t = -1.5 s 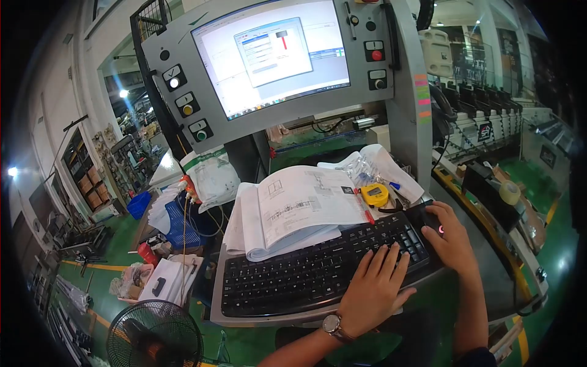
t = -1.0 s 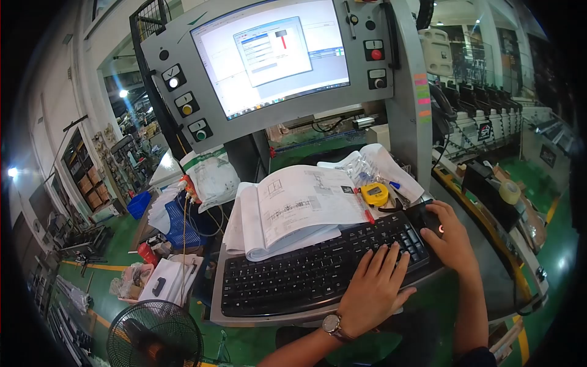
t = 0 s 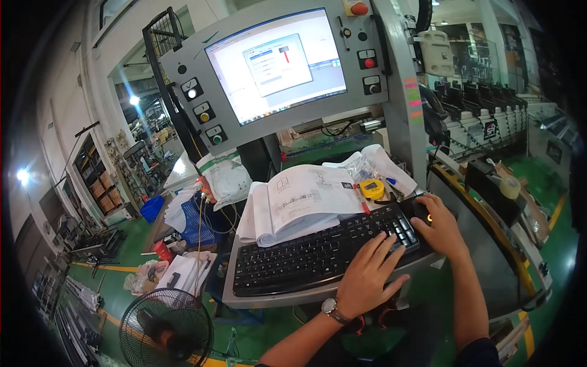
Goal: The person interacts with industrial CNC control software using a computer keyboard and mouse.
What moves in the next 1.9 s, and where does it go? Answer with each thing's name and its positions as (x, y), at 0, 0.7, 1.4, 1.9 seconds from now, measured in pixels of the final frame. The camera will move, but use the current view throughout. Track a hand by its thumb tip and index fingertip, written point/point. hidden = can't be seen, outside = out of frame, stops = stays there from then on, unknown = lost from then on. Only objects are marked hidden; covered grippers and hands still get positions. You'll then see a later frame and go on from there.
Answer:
left hand: (404, 276)/(401, 248) (350, 328)/(347, 316) (336, 304)/(326, 299) unknown

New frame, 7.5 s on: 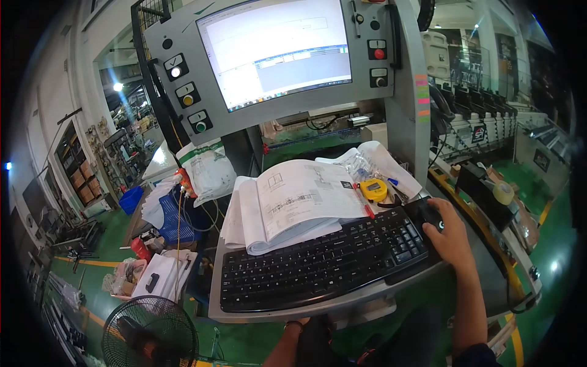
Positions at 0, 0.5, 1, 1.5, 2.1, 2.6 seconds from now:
right hand: (428, 226)/(432, 201) (428, 227)/(431, 203) (426, 229)/(430, 206) (424, 228)/(429, 206) (424, 227)/(427, 206) (426, 237)/(425, 227)

